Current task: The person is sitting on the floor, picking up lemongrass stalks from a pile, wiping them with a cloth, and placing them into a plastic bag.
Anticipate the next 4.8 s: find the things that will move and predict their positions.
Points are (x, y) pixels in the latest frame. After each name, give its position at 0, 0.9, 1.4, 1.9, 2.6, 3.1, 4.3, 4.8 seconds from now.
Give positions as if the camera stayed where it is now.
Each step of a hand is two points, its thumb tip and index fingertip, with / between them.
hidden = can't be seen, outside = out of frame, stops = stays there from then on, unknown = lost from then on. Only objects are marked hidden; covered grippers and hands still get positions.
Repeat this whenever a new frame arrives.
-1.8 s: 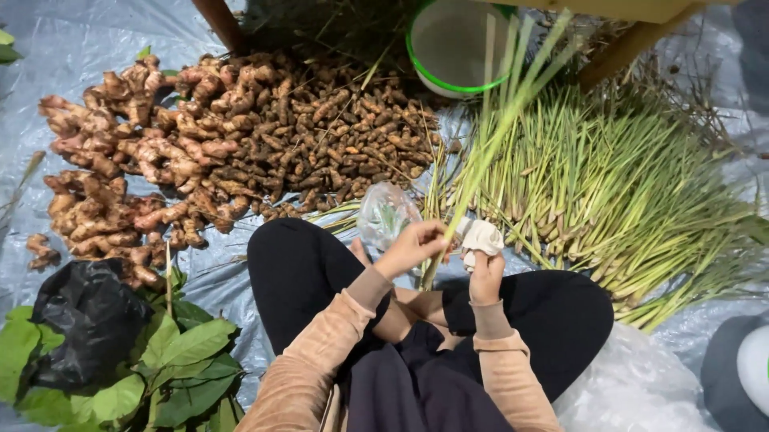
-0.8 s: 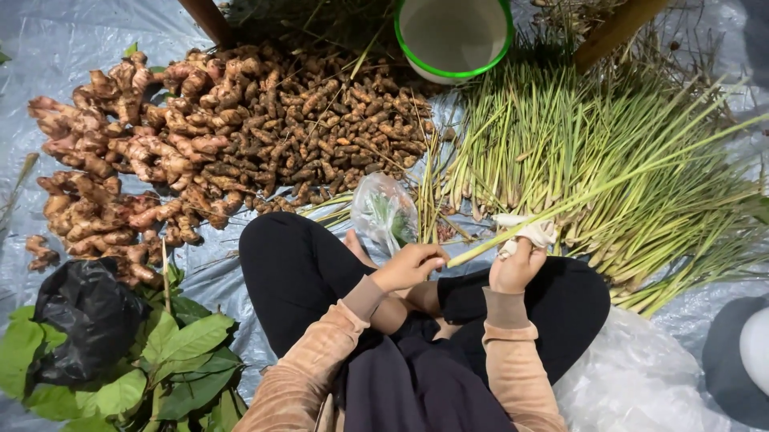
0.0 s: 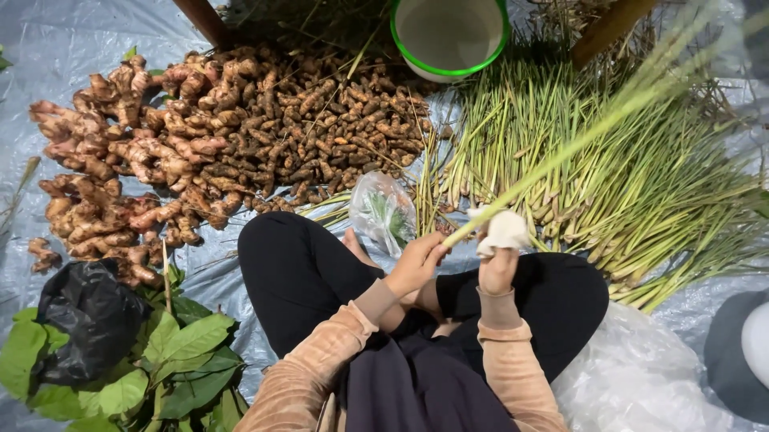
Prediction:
lemongrass stalk: (562, 156) (515, 132) (535, 163) (563, 205) (556, 234) (531, 171) (545, 169) (551, 181)
white cloth: (502, 230) (447, 233) (454, 236) (508, 230) (557, 222) (464, 225) (453, 231) (485, 228)
left hand: (445, 244)/(447, 255) (426, 238)/(439, 239) (441, 254)/(453, 243) (454, 280)/(447, 287) (426, 303)/(420, 312) (441, 252)/(435, 264) (437, 239)/(449, 242) (448, 255)/(446, 267)
right hand: (500, 236)/(501, 218) (455, 238)/(453, 216) (455, 238)/(458, 225) (534, 222)/(517, 222) (598, 207)/(572, 210) (483, 221)/(474, 213) (451, 239)/(446, 229) (498, 227)/(488, 218)

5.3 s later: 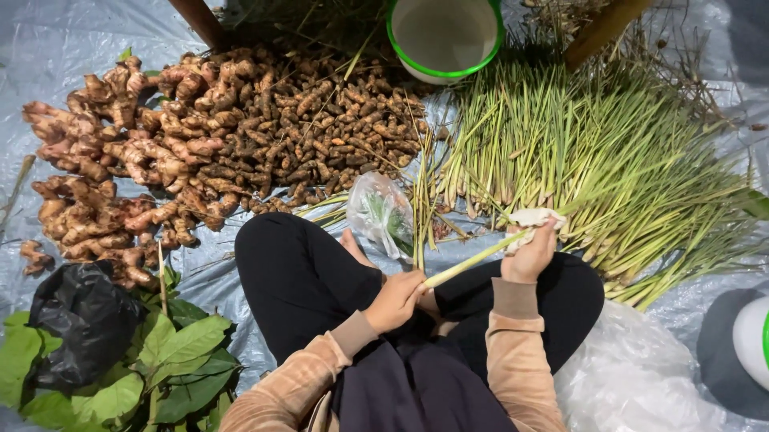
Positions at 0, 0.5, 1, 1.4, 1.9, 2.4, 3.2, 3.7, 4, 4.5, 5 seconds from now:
lemongrass stalk: (554, 217) (533, 228) (467, 64) outside hidden hidden hidden hidden hidden hidden hidden
white cloth: (533, 223) (546, 225) (486, 223) (486, 222) (479, 223) (479, 215) (566, 220) (695, 281) (583, 214) (506, 201) (591, 158)
left hand: (426, 281)/(421, 294) (393, 292)/(395, 297) (349, 201)/(359, 197) outside/(257, 1) outside unknown
right hand: (558, 217)/(544, 210) (566, 221)/(555, 204) (511, 216)/(492, 213) (506, 213)/(491, 212) (498, 213)/(481, 213) (496, 206)/(483, 206) (586, 211)/(577, 211) (699, 272)/(698, 271) (573, 214)/(588, 228) (502, 223)/(511, 208) (578, 161)/(587, 166)

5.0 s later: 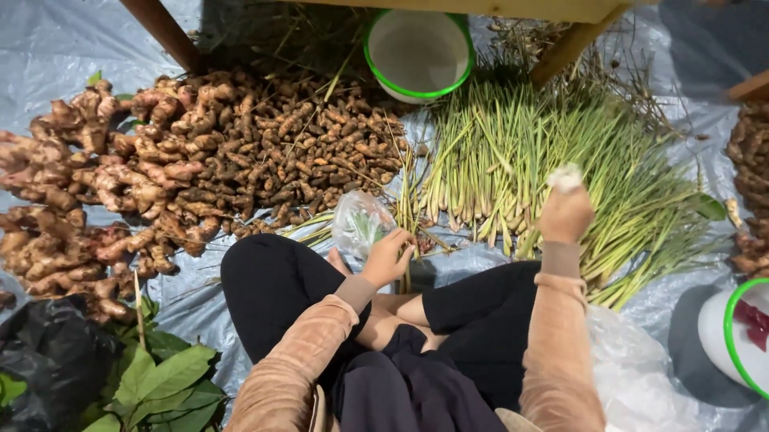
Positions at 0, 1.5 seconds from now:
white cloth: (565, 179) (437, 215)
lemongrass stalk: (585, 144) (455, 143)
right hand: (553, 182)/(562, 186) (436, 214)/(428, 203)

